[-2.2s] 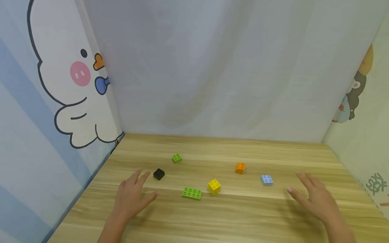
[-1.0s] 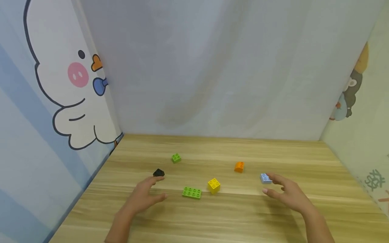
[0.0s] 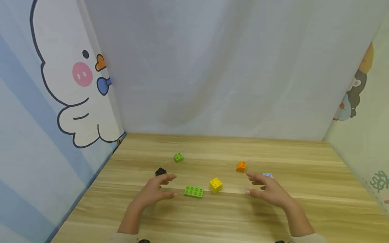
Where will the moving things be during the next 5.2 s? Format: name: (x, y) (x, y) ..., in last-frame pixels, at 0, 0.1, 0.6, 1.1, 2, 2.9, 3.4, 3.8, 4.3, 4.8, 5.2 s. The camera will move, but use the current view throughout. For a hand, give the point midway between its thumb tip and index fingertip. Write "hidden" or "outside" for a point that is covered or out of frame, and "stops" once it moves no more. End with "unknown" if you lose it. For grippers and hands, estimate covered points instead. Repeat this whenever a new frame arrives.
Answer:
long green brick: (194, 192) (194, 192) (194, 192) (194, 192) (194, 192) (194, 191) (195, 187) (196, 185) (201, 180) (206, 178) (210, 179)
left hand: (175, 182) (176, 182) (180, 181) (182, 179) (189, 186) (186, 188) (188, 185) (189, 182) (194, 178) (198, 175) (203, 175)
right hand: (241, 179) (240, 179) (230, 178) (220, 179) (214, 180) (216, 185) stops

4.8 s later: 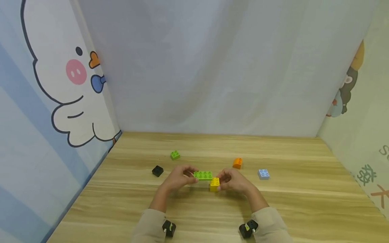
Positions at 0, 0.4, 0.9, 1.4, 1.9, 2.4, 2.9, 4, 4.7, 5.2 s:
long green brick: (203, 175) (207, 176) (211, 177) (213, 178) stops
left hand: (195, 173) (200, 173) (203, 174) (206, 175) (208, 176) stops

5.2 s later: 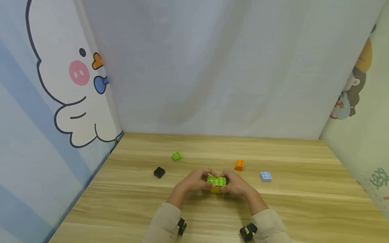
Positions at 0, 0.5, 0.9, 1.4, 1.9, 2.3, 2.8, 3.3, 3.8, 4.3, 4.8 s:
left hand: (212, 179) (212, 179) (212, 178) (212, 179) (212, 179) (210, 179) (211, 179) (206, 175) (195, 170) (182, 167) (172, 166)

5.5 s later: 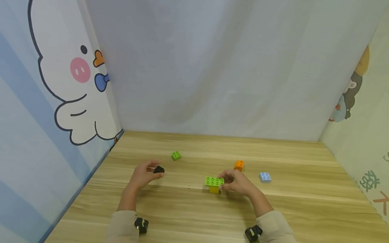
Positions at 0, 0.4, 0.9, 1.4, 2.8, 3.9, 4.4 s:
black brick: (159, 170) (159, 170) (159, 170) (158, 170) (164, 166) (182, 167) (192, 170)
left hand: (161, 165) (160, 165) (158, 167) (157, 168) (163, 166) (179, 164) (188, 167)

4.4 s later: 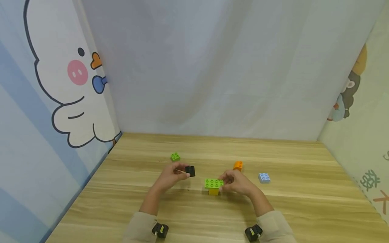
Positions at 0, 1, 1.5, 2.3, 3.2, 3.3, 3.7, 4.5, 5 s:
black brick: (190, 171) (205, 176) (211, 177) (214, 181) stops
left hand: (187, 168) (202, 172) (207, 173) (211, 177) stops

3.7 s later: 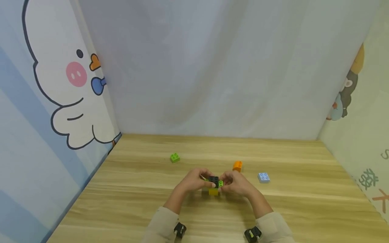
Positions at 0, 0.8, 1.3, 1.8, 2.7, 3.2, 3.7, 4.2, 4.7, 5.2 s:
left hand: (212, 178) (212, 179) (211, 177) (205, 174) (187, 166) (181, 161) (177, 156) (175, 153) (173, 155) (172, 152)

